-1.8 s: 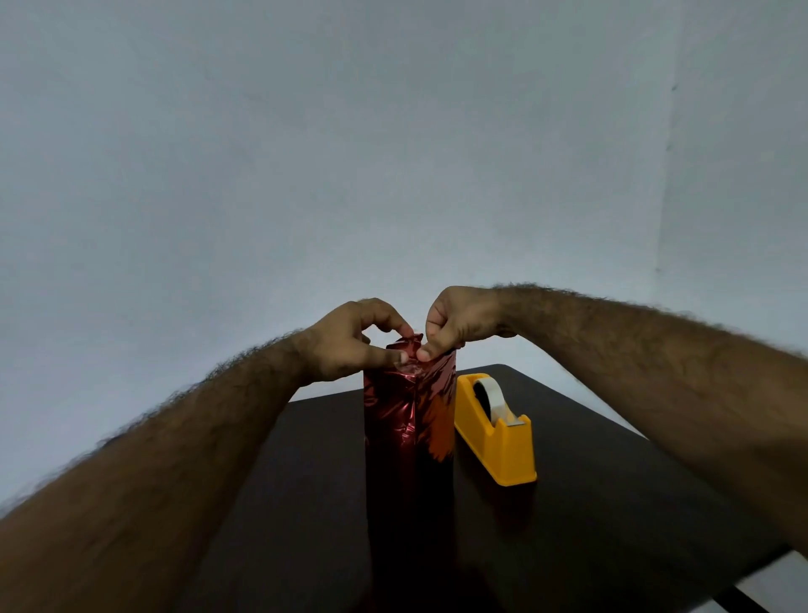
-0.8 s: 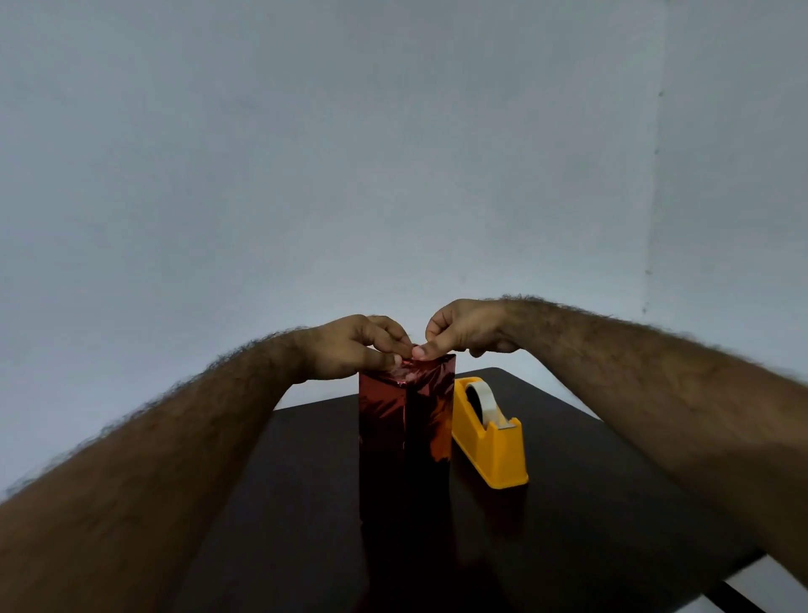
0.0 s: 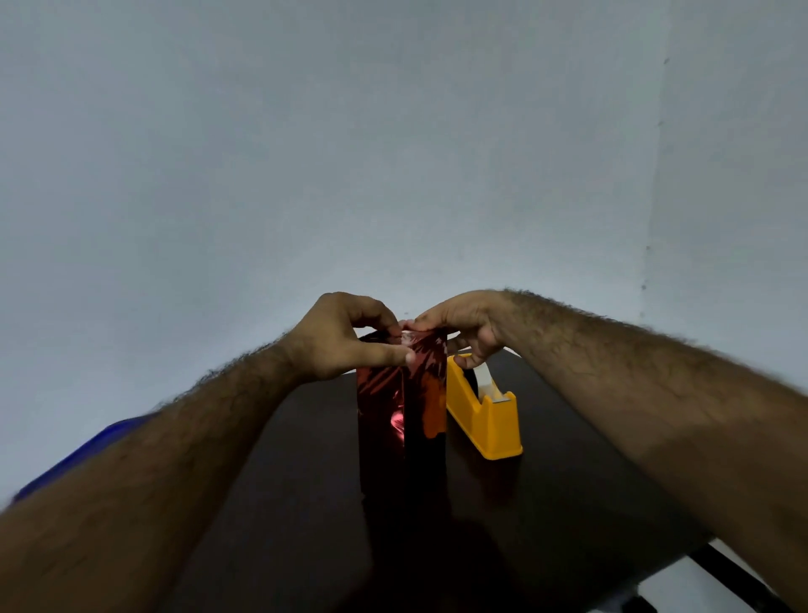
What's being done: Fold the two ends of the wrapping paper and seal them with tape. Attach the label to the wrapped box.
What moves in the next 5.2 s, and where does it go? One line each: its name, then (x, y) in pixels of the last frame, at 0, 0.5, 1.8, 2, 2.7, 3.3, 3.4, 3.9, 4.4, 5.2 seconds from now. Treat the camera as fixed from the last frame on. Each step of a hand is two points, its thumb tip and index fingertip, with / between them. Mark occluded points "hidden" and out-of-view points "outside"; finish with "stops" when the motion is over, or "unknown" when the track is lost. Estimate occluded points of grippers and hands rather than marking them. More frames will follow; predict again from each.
box wrapped in red foil: (403, 413) (381, 411) (375, 461) (379, 458) (386, 462) (369, 454) stops
clear plastic container: hidden (93, 495) (93, 495) (93, 495) (93, 495) (93, 495) (93, 495) (55, 510) (83, 508) (39, 484)
blue oval lid: (88, 452) (88, 452) (88, 452) (88, 452) (88, 452) (88, 452) (88, 452) (64, 458) (112, 455) (161, 407)
left hand: (409, 355)/(398, 337) (363, 332)/(383, 325) (341, 400)/(345, 403) (342, 412)/(333, 391) (335, 418)/(328, 392) (271, 397)/(268, 383) (233, 396)/(227, 381) (36, 483)/(5, 476) (63, 531)/(86, 479) (121, 496)/(72, 468)
right hand: (407, 332)/(416, 340) (387, 329)/(379, 326) (362, 398)/(373, 392) (357, 386)/(367, 393) (354, 390)/(358, 401) (310, 368)/(320, 374) (288, 368)/(300, 374) (56, 481)/(87, 452) (58, 509)/(132, 484) (190, 393)/(201, 404)

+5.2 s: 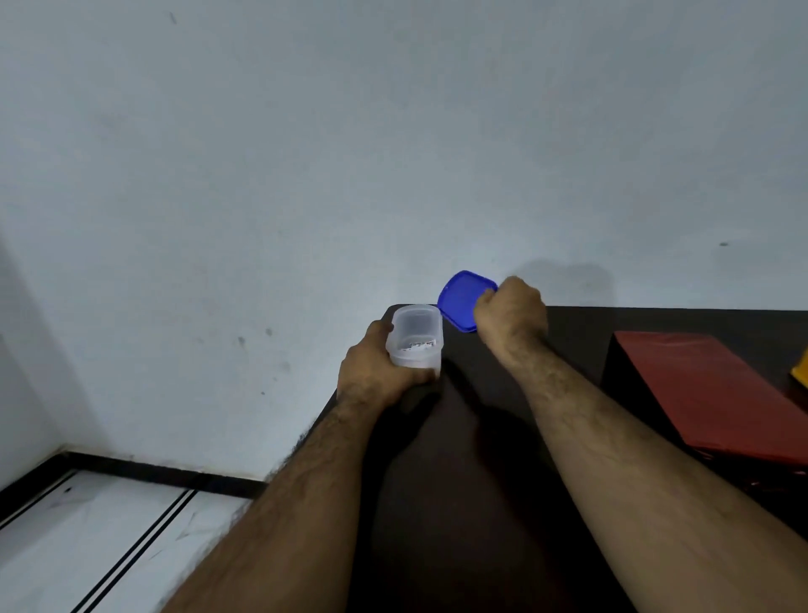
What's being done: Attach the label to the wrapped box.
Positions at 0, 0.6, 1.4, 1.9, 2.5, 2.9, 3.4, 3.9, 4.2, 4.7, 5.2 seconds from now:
blue oval lid: (467, 301) (467, 344) (477, 352) stops
white Happy Birthday label: hidden hidden (452, 294) (468, 291) (469, 304) (444, 284) (443, 293) (480, 299) (534, 282) (586, 289) (668, 317)
white label backing paper: hidden hidden hidden (481, 305) (478, 315) (465, 287) (537, 328) (503, 402) (534, 401) stops
left hand: (437, 368)/(401, 334) (421, 338)/(407, 326) (443, 283)/(455, 281) (454, 288)/(441, 263) (453, 296)/(448, 281) (427, 297)/(430, 292) (414, 306)/(420, 303) (452, 292)/(453, 293) (499, 311)/(511, 305) (512, 287)/(513, 286) (619, 320)/(607, 311)
right hand: (490, 294)/(495, 307) (490, 344)/(497, 357) (467, 291)/(456, 287) (462, 280)/(457, 281) (460, 289)/(461, 290) (472, 270)/(473, 277) (536, 290)/(541, 298) (520, 367)/(507, 360) (522, 291)/(519, 306) (614, 298)/(623, 300) (699, 322)/(702, 318)

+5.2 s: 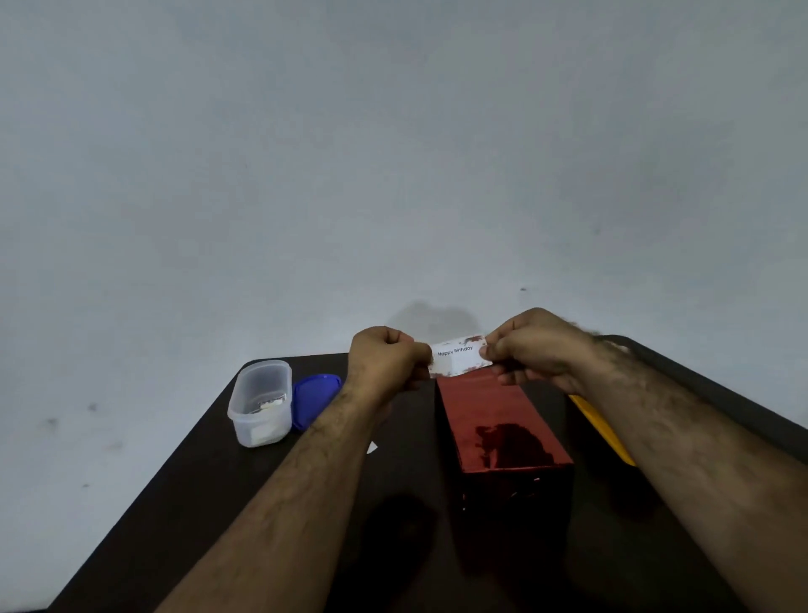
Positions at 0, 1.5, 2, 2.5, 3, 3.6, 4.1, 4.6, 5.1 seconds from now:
clear plastic container: (261, 403) (261, 403) (261, 403) (261, 403) (261, 403) (261, 403) (273, 394) (269, 394) (284, 409)
blue oval lid: (316, 399) (316, 399) (316, 399) (316, 399) (316, 399) (316, 399) (313, 391) (309, 382) (263, 374)
white Happy Birthday label: (460, 356) (477, 380) stops
left hand: (427, 362)/(418, 355) (444, 378)/(451, 367) (438, 374)/(454, 374) (450, 385)/(446, 376) (433, 357)/(442, 353) (322, 329)/(311, 313) (293, 400)/(244, 380) (287, 400)/(244, 385) (289, 403)/(260, 381)
right hand: (485, 357)/(487, 354) (494, 371)/(497, 369) (499, 368)/(495, 370) (491, 372)/(490, 376) (518, 344)/(513, 350) (388, 358)/(394, 357) unknown

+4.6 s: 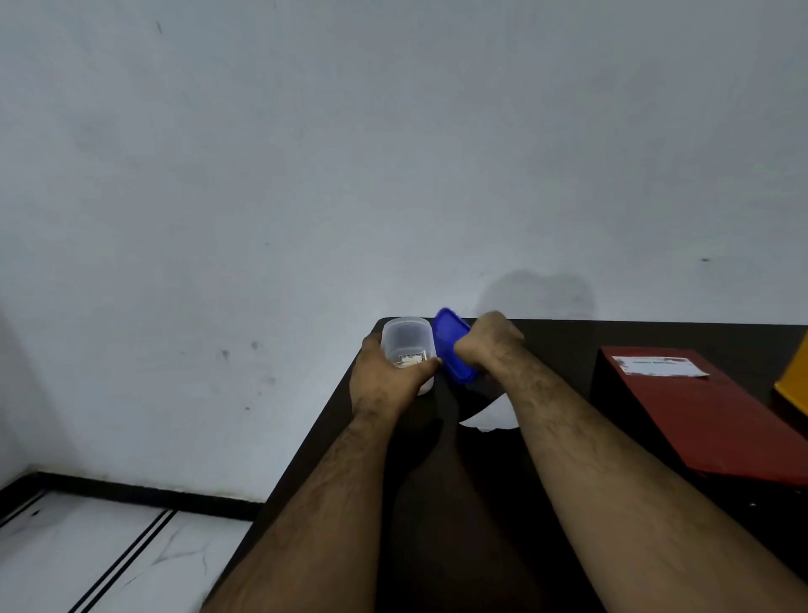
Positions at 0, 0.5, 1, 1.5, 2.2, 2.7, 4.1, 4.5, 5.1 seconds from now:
box wrapped in red foil: (697, 426) (697, 426) (697, 426) (697, 426) (697, 426) (697, 426) (677, 406) (677, 405) (628, 364)
clear plastic container: (409, 351) (423, 368) (427, 370) (432, 353) (450, 345) (449, 353) (409, 375) stops
blue oval lid: (456, 344) (416, 330) (423, 337) (436, 316) (455, 327) (454, 332) (411, 347) stops
white Happy Birthday label: (659, 367) (659, 367) (659, 367) (659, 367) (659, 367) (659, 367) (659, 367) (656, 361) (616, 332)
left hand: (437, 359)/(392, 339) (438, 362)/(408, 337) (452, 355)/(411, 330) (430, 319)/(426, 343) (451, 314)/(434, 345) (440, 315)/(425, 361) (731, 440)/(676, 378) (733, 444)/(671, 403) (645, 386)/(626, 367)
right hand: (457, 360)/(476, 344) (396, 353)/(404, 341) (436, 316)/(438, 333) (431, 325)/(434, 326) (456, 268)/(462, 289) (464, 259)/(477, 296) (731, 457)/(718, 387) (709, 459)/(700, 391) (643, 404)/(646, 361)

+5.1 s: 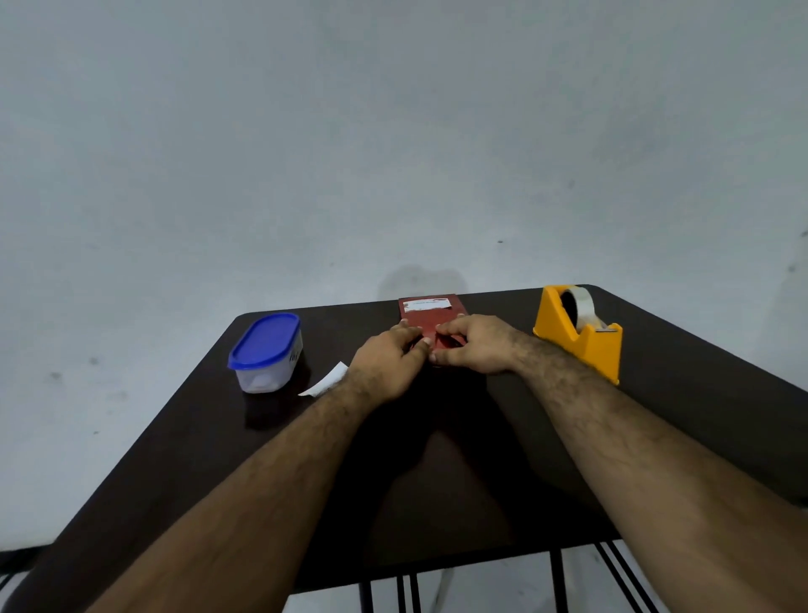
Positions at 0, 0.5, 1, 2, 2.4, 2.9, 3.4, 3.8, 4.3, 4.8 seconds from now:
yellow tape dispenser: (579, 332) (579, 332) (562, 326) (586, 322) stops
white label backing paper: (327, 382) (327, 382) (327, 382) (356, 381) (362, 390) (482, 322) (608, 269) (671, 202) (762, 177) outside
left hand: (428, 342)/(423, 330) (518, 321)/(506, 303) (584, 341)/(594, 346) (344, 355)/(350, 347) (345, 400)/(345, 394) (478, 330)/(491, 339) (602, 264)/(605, 259) (669, 185)/(699, 173) (787, 149)/(797, 146) outside
right hand: (426, 355)/(437, 324) (549, 333)/(610, 279) (586, 339)/(609, 354) (439, 338)/(437, 305) (408, 382)/(408, 350) (491, 339)/(481, 312) (620, 259)/(615, 247) (690, 188)/(689, 164) outside/(782, 141) outside

